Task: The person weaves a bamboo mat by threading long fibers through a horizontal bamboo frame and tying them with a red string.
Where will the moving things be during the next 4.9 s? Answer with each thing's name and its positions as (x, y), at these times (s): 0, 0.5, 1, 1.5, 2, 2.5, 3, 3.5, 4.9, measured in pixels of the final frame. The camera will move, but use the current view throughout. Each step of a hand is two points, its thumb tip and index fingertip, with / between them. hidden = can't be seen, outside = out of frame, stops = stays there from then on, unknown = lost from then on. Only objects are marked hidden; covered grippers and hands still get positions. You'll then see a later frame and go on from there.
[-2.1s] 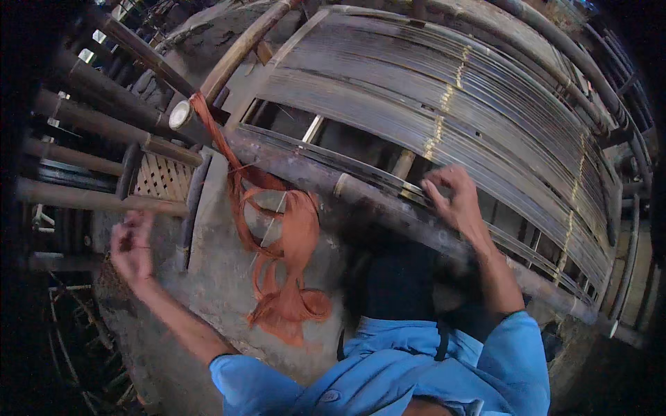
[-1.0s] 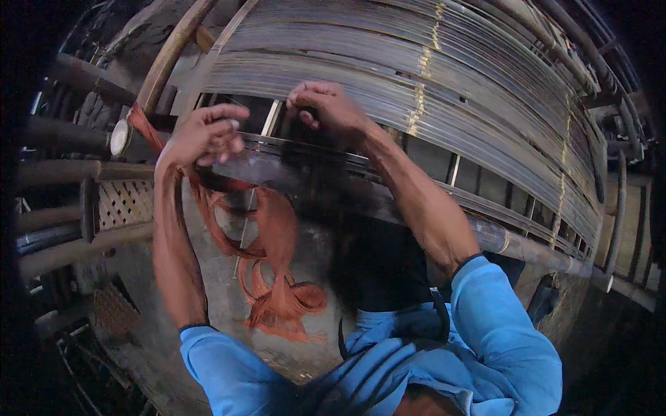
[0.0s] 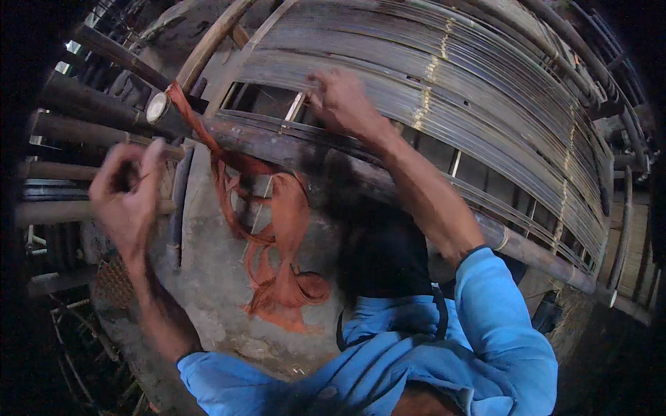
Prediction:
thin red string: (227, 131) (320, 45) hidden hidden hidden hidden hidden hidden hidden
long thin bamboo strip: hidden hidden hidden hidden (538, 200) (546, 208) (545, 206) (548, 207) (482, 194)
left hand: (157, 139)/(152, 136) (202, 131)/(187, 142) (86, 308)/(80, 311) (442, 165)/(442, 156) (464, 154)/(477, 148) (422, 137)/(437, 124) (452, 150)/(457, 143) (446, 137)/(454, 129) (451, 181)/(446, 176)
right hand: (311, 87)/(315, 71) (484, 3)/(459, 28) (422, 124)/(413, 117) (542, 217)/(545, 212) (571, 226)/(577, 227) (585, 226)/(583, 234) (574, 223)/(572, 230) (574, 220)/(572, 230) (508, 213)/(516, 213)

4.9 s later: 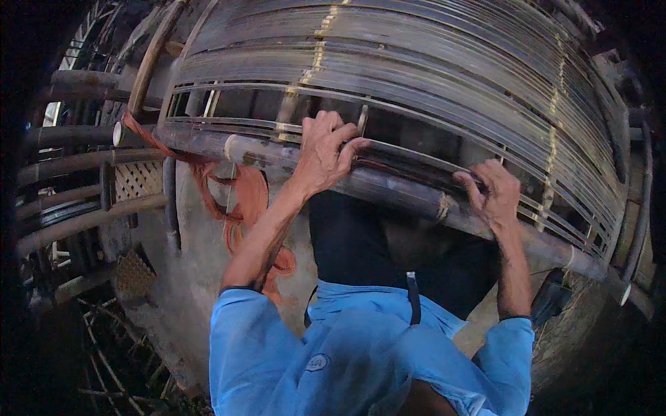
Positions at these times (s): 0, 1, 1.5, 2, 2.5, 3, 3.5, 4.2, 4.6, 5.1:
thin red string: hidden hidden hidden hidden hidden hidden hidden hidden (392, 170) (479, 232)
long thin bamboo strip: (411, 153) (416, 160) (411, 161) (411, 160) (390, 165) (395, 153) (404, 154) (399, 153) (428, 149) (428, 149)
left hand: (360, 143)/(355, 138) (368, 147)/(362, 142) (345, 145)/(329, 140) (347, 144)/(329, 143) (352, 152)/(329, 148) (354, 149)/(330, 139) (357, 145)/(337, 137) (356, 145)/(348, 131) (336, 204)/(329, 214) (446, 229)/(441, 219)
right hand: (458, 175)/(473, 175) (463, 179)/(477, 180) (475, 181)/(489, 182) (466, 188)/(485, 176) (439, 176)/(451, 178) (440, 169)/(454, 171) (449, 173)/(463, 175) (439, 166)/(448, 162) (459, 187)/(473, 189) (490, 237)/(510, 238)

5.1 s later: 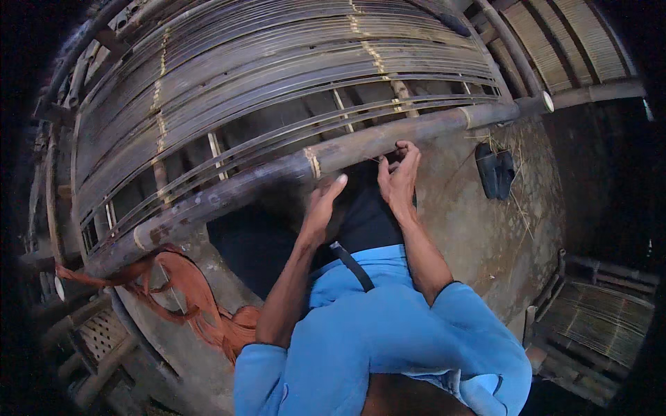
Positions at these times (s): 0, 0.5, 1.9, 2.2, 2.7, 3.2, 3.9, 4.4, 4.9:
thin red string: (370, 162) (274, 243) (285, 275) (285, 276) (277, 280) (266, 287) (244, 240) (246, 238) (255, 235)
long thin bamboo strip: (286, 129) (286, 129) (257, 128) (263, 126) (262, 129) (260, 134) (261, 132) (266, 133) (265, 135)
left hand: (340, 180)/(335, 180) (215, 228)/(226, 232) (180, 178)/(163, 174) (195, 166)/(176, 163) (196, 165)/(180, 159) (200, 170)/(182, 162) (207, 166)/(184, 151) (237, 169)/(197, 138) (224, 172)/(196, 144)
right hand: (384, 159)/(399, 145) (345, 214)/(341, 199) (280, 137)/(294, 126) (236, 167)/(239, 153) (271, 215)/(268, 210) (265, 193)/(264, 192) (254, 174)/(252, 169) (254, 181)/(251, 172) (280, 237)/(268, 228)

